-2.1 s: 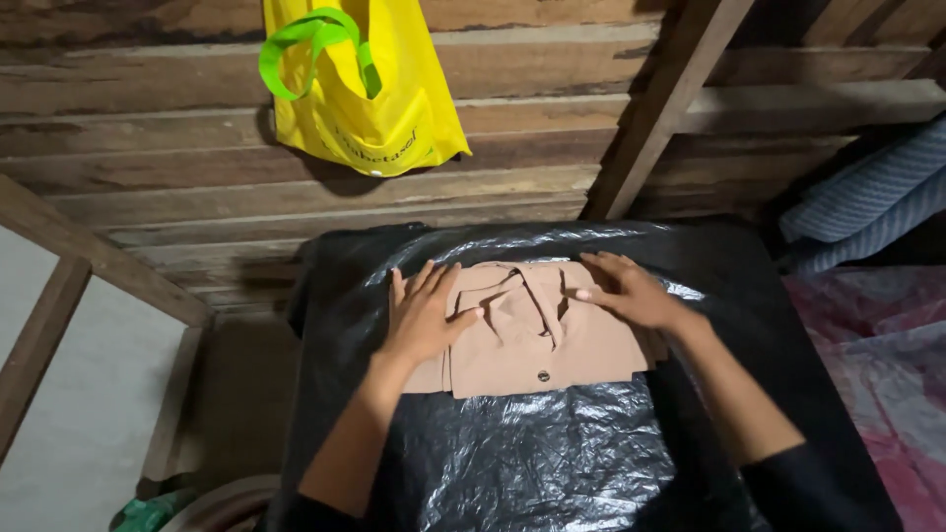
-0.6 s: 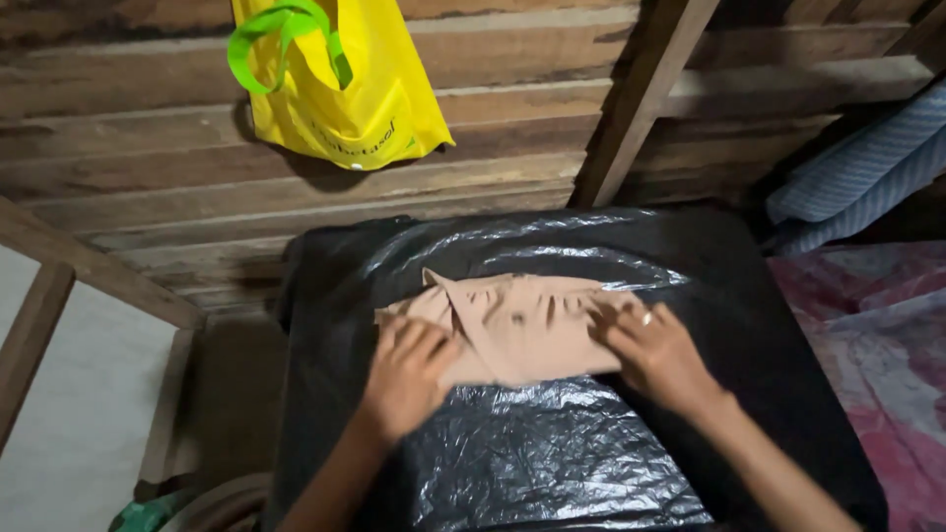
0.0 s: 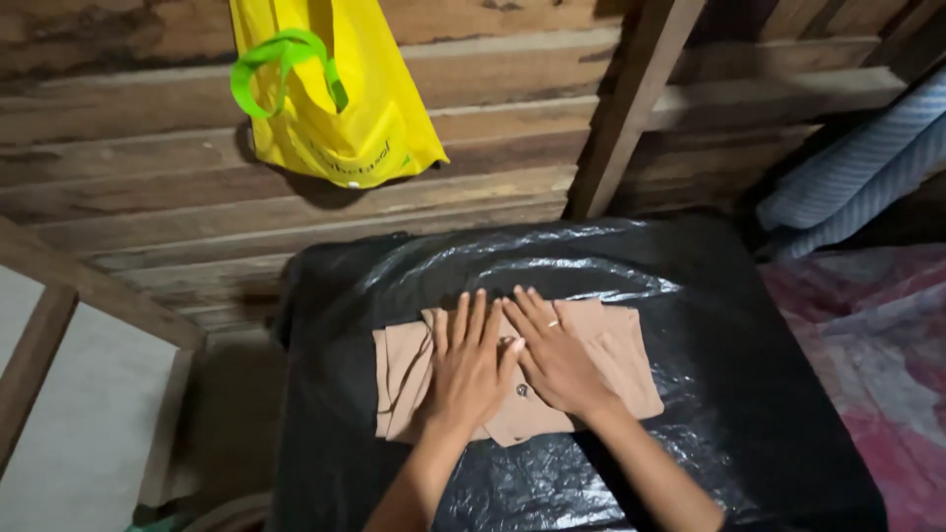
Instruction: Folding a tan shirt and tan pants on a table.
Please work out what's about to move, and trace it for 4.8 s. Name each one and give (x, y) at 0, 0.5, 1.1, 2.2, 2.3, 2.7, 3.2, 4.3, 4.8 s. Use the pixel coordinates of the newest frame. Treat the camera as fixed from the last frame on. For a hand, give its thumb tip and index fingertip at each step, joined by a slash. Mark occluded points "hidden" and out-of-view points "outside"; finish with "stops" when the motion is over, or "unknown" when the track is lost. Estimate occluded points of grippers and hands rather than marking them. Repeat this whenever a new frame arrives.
light tan buttoned shirt: (514, 369) (513, 370) (508, 373) (503, 344) (503, 353) (501, 351) (500, 343) (502, 349) (435, 378)
left hand: (518, 343)/(495, 299) (472, 345)/(445, 301) (462, 351)/(454, 337) (504, 371)/(480, 332) (513, 358)/(488, 314) (485, 348)/(457, 301) (465, 327)/(427, 286) (491, 341)/(480, 278) (466, 358)/(444, 297)
right hand: (513, 349)/(507, 302) (549, 327)/(550, 291) (560, 343)/(539, 316) (533, 376)/(526, 324) (518, 359)/(517, 308) (518, 349)/(519, 292) (551, 307)/(562, 263) (533, 317)/(530, 278) (491, 329)/(463, 313)

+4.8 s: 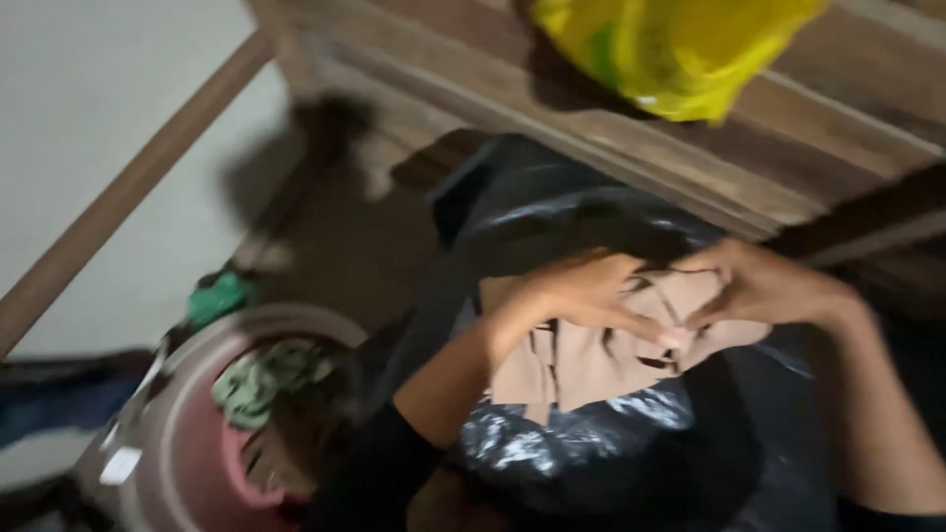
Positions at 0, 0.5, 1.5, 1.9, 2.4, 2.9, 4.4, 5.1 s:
light tan buttoned shirt: (613, 343) (471, 304) (295, 397) (314, 386) (323, 405) (310, 391) stops
tan-brown pants: (288, 448) (288, 448) (288, 448) (288, 448) (288, 448) (276, 443) (79, 400) (581, 277)
left hand: (663, 348)/(650, 266) (482, 296)/(470, 248) (334, 395)/(322, 387) (346, 383)/(341, 378) (348, 415)/(349, 431) (294, 417)/(277, 424) (60, 422)/outside (908, 383)/outside
right hand: (687, 331)/(661, 295) (545, 261)/(523, 209) (483, 279)/(486, 245) (497, 272)/(498, 248) (628, 279)/(581, 236) (611, 259)/(587, 229) (574, 225)/(537, 218) (661, 311)/(643, 281)

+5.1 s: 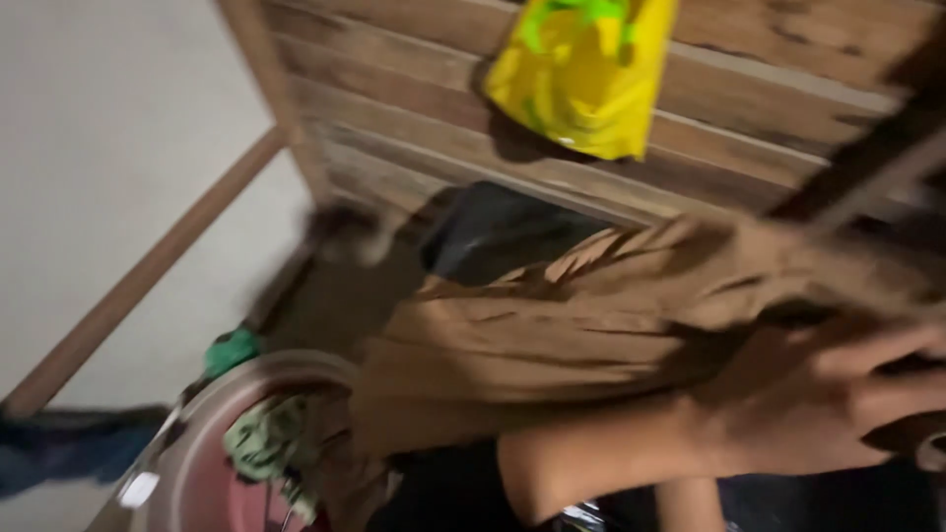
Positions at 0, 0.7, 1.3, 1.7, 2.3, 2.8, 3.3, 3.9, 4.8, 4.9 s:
tan-brown pants: (591, 332) (653, 366) (748, 399) (715, 404) (729, 411) (729, 416) (697, 446) (679, 448) (733, 444) (755, 435)
left hand: (909, 446)/outside (720, 439)/(748, 391) (609, 355)/(598, 312) (555, 322)/(547, 311) (541, 322)/(540, 310) (500, 385)/(503, 375) (533, 393)/(541, 375) (498, 288)/(487, 279) (489, 220)/(496, 175) (493, 169)/(487, 168)
right hand: (678, 363)/(660, 332) (712, 427)/(724, 393) (893, 425)/(908, 377) outside (895, 473)/(887, 467) outside outside (939, 501)/(929, 499) outside outside

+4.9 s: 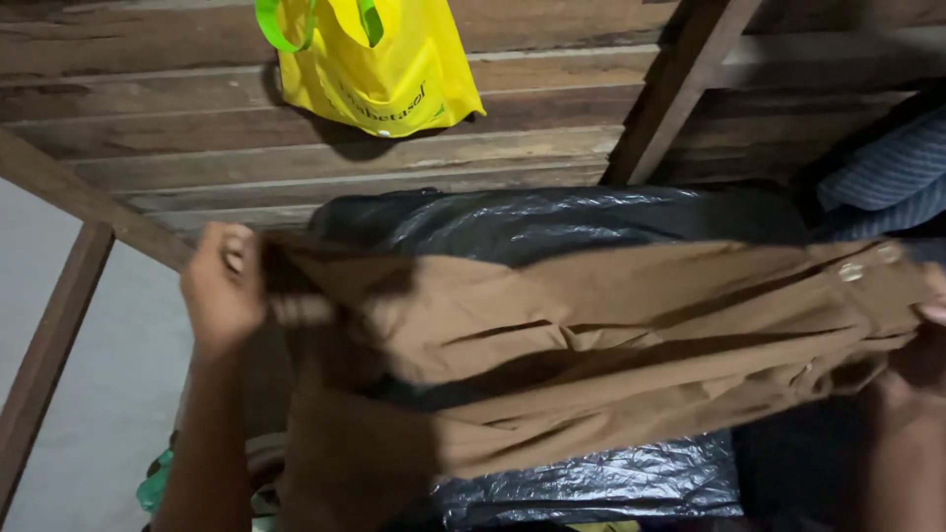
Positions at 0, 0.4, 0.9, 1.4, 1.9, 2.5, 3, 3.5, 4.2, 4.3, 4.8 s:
tan-brown pants: (569, 355) (564, 329) (538, 337) (534, 338) (522, 341) (523, 340) (503, 326) (533, 303) (550, 316) (552, 313) (557, 333)
left hand: (255, 238)/(252, 239) (305, 275)/(286, 252) (372, 341)/(346, 321) (360, 334)/(355, 334) (265, 380)/(269, 366) (379, 385)/(371, 357) unknown
right hand: (912, 309)/(900, 310) outside/(924, 297) (823, 321)/(795, 328) (773, 282)/(780, 285) (783, 288)/(780, 265) (731, 273)/(717, 245) (689, 242)/(683, 234) (848, 166)/(849, 156) unknown

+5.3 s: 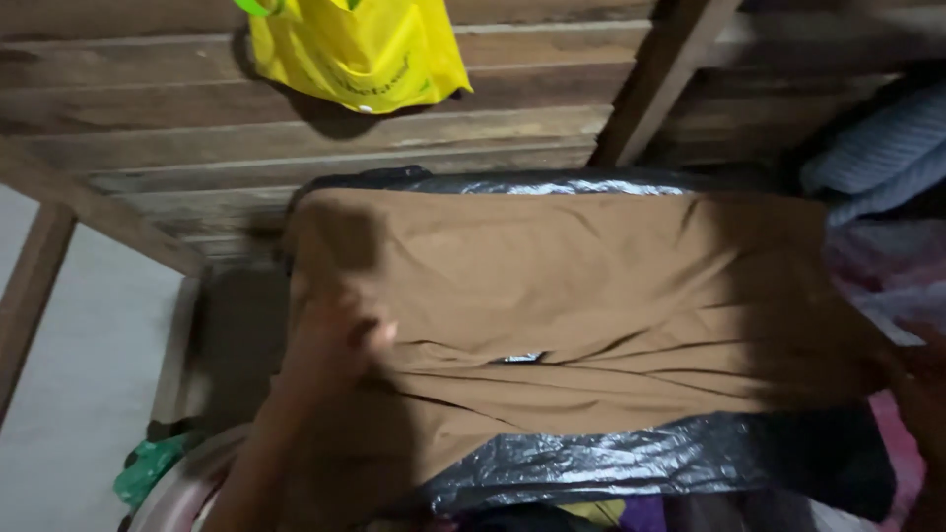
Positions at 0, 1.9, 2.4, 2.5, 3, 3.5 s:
tan-brown pants: (540, 325) (525, 301) (524, 318) (519, 318) (540, 305) (537, 309)
left hand: (384, 333)/(375, 327) (204, 306)/(203, 279) (300, 483)/(303, 479) (307, 487)/(310, 483) (409, 476)/(412, 462) (449, 436)/(443, 431)

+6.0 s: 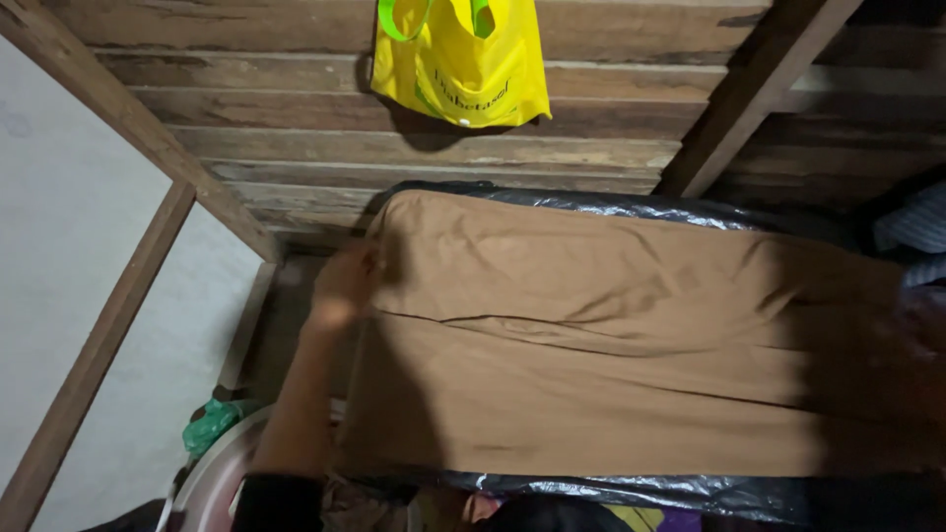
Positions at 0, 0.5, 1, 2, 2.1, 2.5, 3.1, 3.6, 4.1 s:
tan-brown pants: (599, 347) (583, 359) (591, 359) (571, 332) (563, 329) (553, 326) (556, 324) (588, 336) (579, 330)
left hand: (383, 258)/(382, 243) (407, 215)/(409, 201) (414, 189)/(413, 188) (406, 452)/(393, 425) (398, 468)/(391, 438) (380, 462)/(378, 453) (371, 480)/(386, 458) (436, 362)/(429, 336) (453, 277)/(420, 245)
right hand: (890, 305)/(894, 285) (778, 283)/(769, 268) (795, 265)/(802, 258) (577, 300)/(577, 261) (568, 299)/(572, 259) (479, 312)/(470, 271) (463, 318)/(458, 279) (509, 327)/(501, 282) (511, 335)/(519, 280)

